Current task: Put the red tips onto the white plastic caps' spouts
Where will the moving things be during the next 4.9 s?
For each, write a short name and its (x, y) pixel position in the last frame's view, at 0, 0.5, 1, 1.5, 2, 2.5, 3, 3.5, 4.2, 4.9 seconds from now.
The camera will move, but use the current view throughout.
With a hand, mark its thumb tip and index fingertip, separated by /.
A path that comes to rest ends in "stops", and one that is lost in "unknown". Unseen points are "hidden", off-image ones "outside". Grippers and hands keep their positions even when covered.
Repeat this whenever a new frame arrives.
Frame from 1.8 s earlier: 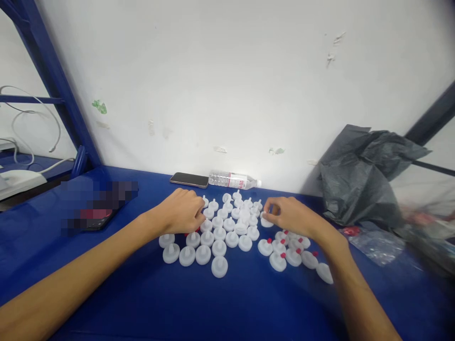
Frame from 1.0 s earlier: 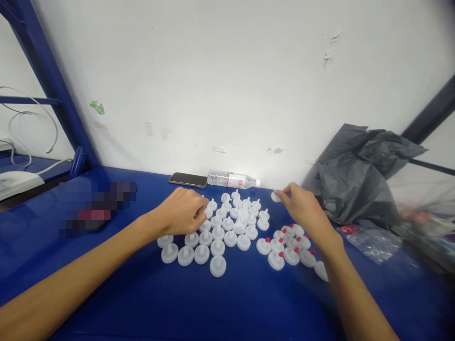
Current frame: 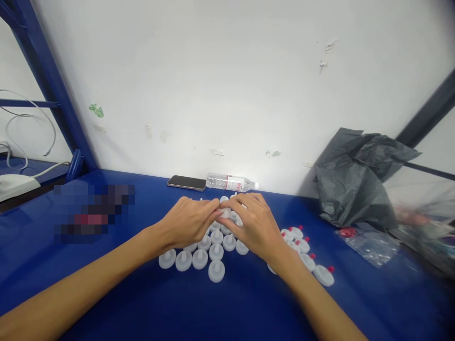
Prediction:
white plastic spout cap: (227, 212) (276, 194) (291, 201) hidden hidden hidden hidden hidden hidden hidden
white plastic spout cap: (296, 233) (296, 233) (296, 233) (297, 232) (272, 197) (227, 215) (255, 193) (280, 209) (276, 217) (276, 217)
white plastic spout cap: (279, 239) (279, 239) (279, 239) (279, 239) (279, 239) (279, 239) (279, 239) (279, 239) (285, 234) (230, 213)
left hand: (218, 211)/(210, 218) (196, 214)/(190, 220) (193, 222)/(189, 226) (194, 219)/(191, 222) (207, 210)/(198, 219) (215, 213)/(208, 221) (209, 196)/(200, 215) (194, 217)/(189, 221) (199, 218)/(193, 223) (212, 215)/(217, 214)
right hand: (218, 216)/(209, 210) (273, 194)/(272, 197) (282, 201)/(284, 207) (296, 235)/(295, 229) (266, 196)/(266, 198) (219, 218)/(217, 204) (254, 196)/(248, 192) (276, 206)/(276, 209) (284, 231)/(286, 232) (226, 214)/(217, 204)

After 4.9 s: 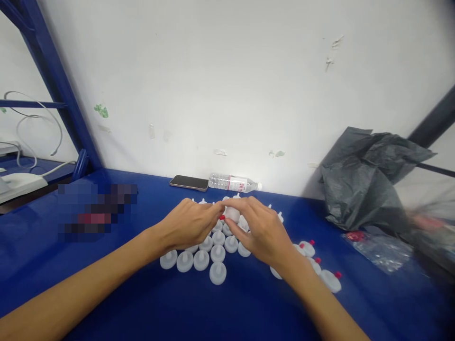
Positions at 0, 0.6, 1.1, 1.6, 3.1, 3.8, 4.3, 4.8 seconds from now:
white plastic spout cap: (232, 214) (229, 217) (225, 210) (288, 192) (279, 228) stops
white plastic spout cap: (307, 248) (307, 248) (307, 248) (307, 248) (266, 203) (230, 220) (226, 208) (287, 190)
left hand: (213, 216)/(218, 214) (219, 215)/(216, 221) (219, 207)/(208, 220) (204, 211)/(194, 218) (208, 215)/(202, 223) (225, 218)/(218, 227) (225, 201)/(205, 221) (199, 214)/(195, 217)
right hand: (227, 215)/(218, 205) (219, 222)/(217, 206) (220, 212)/(212, 203) (281, 189)/(280, 190) (258, 204)/(260, 204) (224, 223)/(231, 226) (230, 208)/(224, 213) (279, 188)/(277, 189)

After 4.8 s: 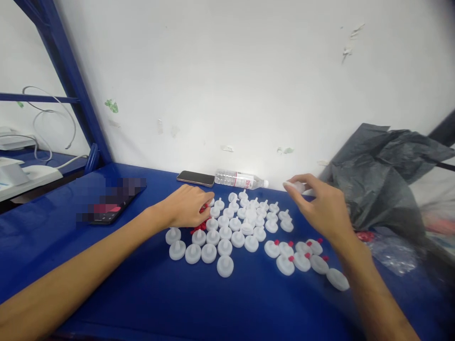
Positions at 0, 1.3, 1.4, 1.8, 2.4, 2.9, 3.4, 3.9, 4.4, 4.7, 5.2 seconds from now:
white plastic spout cap: (296, 188) (283, 233) (283, 233) (283, 233) (283, 233) (283, 233) (283, 233) hidden hidden hidden hidden
white plastic spout cap: (272, 249) (272, 223) (269, 213) (242, 218) (240, 217) (237, 202) (293, 186) (273, 230) (272, 236) stops
white plastic spout cap: (286, 250) (286, 250) (286, 250) (286, 250) (286, 250) (286, 250) (286, 250) (286, 250) (286, 250) (283, 248) (274, 223)
left hand: (206, 208)/(202, 211) (215, 204)/(203, 216) (215, 206)/(205, 217) (231, 225)/(226, 223) (231, 215)/(225, 223) (236, 198)/(219, 216) (213, 192)/(201, 203) (200, 208)/(201, 210) (204, 207)/(203, 209) (207, 207)/(213, 204) (215, 210)/(217, 211)
right hand: (288, 186)/(286, 187) (265, 222)/(270, 221) (263, 213)/(268, 215) (240, 219)/(231, 205) (233, 221)/(226, 209) (234, 210)/(224, 201) (288, 184)/(284, 183) (268, 230)/(276, 231) (273, 237)/(283, 233) (281, 253)/(288, 249) (263, 223)/(277, 221)

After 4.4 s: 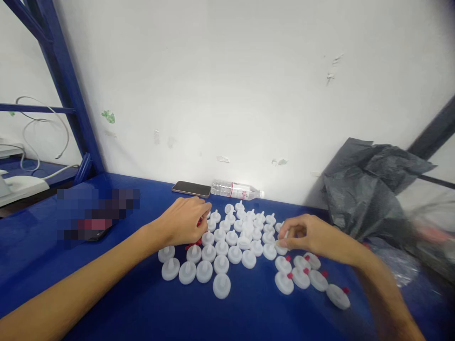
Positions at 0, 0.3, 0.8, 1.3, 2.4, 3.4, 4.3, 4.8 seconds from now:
white plastic spout cap: (283, 264) (282, 263) (271, 237) (249, 241) (264, 212) (286, 261) stops
white plastic spout cap: (284, 282) (284, 282) (284, 282) (284, 282) (284, 282) (284, 282) (251, 232) (241, 238)
left hand: (199, 220)/(199, 222) (203, 220)/(209, 216) (211, 223)/(213, 224) (231, 240)/(235, 234) (221, 218)/(210, 235) (196, 220)/(196, 227) (208, 215)/(210, 221) (229, 237)/(227, 239)
right hand: (271, 252)/(280, 247) (280, 270)/(286, 264) (260, 237)/(274, 235) (235, 247)/(244, 249) (254, 216)/(251, 204) (274, 262)/(286, 263) (249, 233)/(257, 240) (231, 239)/(227, 223)

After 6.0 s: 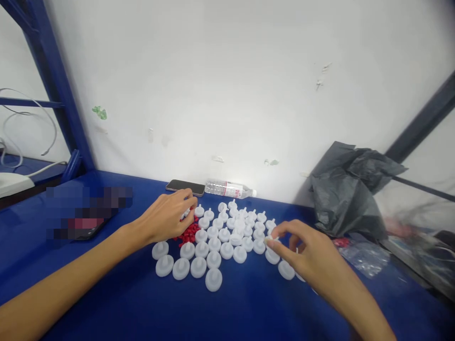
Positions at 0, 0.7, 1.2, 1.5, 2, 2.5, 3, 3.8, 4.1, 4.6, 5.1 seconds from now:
white plastic spout cap: (270, 242) (258, 270) stops
white plastic spout cap: (286, 270) (286, 271) (261, 239) (230, 249) (279, 238) (283, 283) stops
white plastic spout cap: (290, 259) (290, 259) (290, 259) (290, 259) (290, 259) (290, 259) (290, 245) (229, 248) (227, 250) (272, 226) (280, 245)
left hand: (189, 209)/(189, 215) (187, 216)/(190, 220) (199, 223)/(207, 227) (210, 258)/(211, 259) (194, 210)/(188, 225) (190, 215)/(190, 222) (195, 214)/(194, 223) (215, 244)/(215, 252) (222, 243)/(209, 256) (206, 203)/(189, 223) (193, 213)/(193, 221)
right hand: (268, 241)/(270, 246) (289, 268)/(286, 267) (263, 242)/(265, 248) (221, 259)/(228, 248) (272, 235)/(273, 239) (295, 263)/(287, 259) (289, 239)/(299, 248) (217, 257)/(212, 210) (219, 259)/(209, 235) (266, 229)/(254, 221) unknown

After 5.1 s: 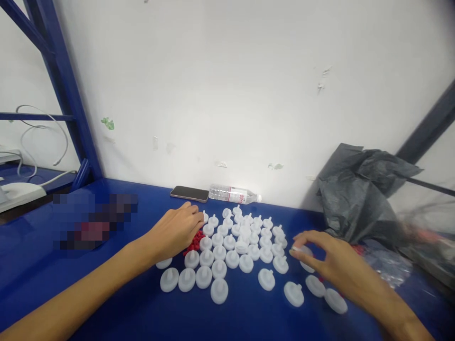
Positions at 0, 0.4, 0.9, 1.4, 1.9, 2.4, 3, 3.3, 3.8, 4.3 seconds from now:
white plastic spout cap: (288, 253) (294, 268) stops
white plastic spout cap: (308, 264) (308, 264) (308, 258) (233, 258) (231, 247) (239, 254) (331, 221) (325, 243) (297, 257) (297, 257)
white plastic spout cap: (315, 285) (315, 285) (315, 285) (315, 285) (315, 285) (315, 285) (315, 285) (315, 285) (315, 285) (314, 269)
left hand: (197, 219)/(197, 227) (197, 223)/(196, 230) (201, 219)/(199, 229) (230, 273)/(221, 258) (242, 263)/(239, 241) (240, 246)/(216, 267) (199, 201)/(183, 215) (194, 232)/(193, 239) (197, 231)/(196, 239) (204, 231)/(201, 239)

